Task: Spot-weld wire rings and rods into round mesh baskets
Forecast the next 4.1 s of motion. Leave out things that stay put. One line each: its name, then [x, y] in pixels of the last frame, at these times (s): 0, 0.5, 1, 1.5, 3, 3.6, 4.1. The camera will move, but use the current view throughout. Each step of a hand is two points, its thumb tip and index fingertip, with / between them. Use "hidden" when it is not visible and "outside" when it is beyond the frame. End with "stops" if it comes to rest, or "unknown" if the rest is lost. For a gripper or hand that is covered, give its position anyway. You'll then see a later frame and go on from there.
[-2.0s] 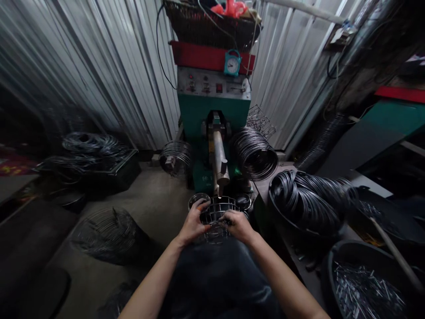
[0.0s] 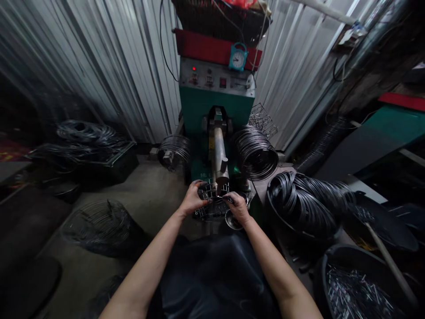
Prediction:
round wire mesh basket: [214, 201] [209, 251] [206, 277] [206, 277] [206, 272] [207, 280] [207, 280]
left hand: [210, 200]/[206, 184] [209, 237]/[213, 213] [205, 242]/[206, 235] [187, 263]/[186, 251] [189, 267]/[191, 258] [192, 255]/[194, 252] [206, 251]/[201, 252]
right hand: [224, 199]/[222, 199] [228, 240]/[226, 239] [226, 245]/[222, 245] [230, 261]/[227, 250] [228, 257]/[227, 254] [230, 263]/[230, 255] [231, 264]/[230, 257]

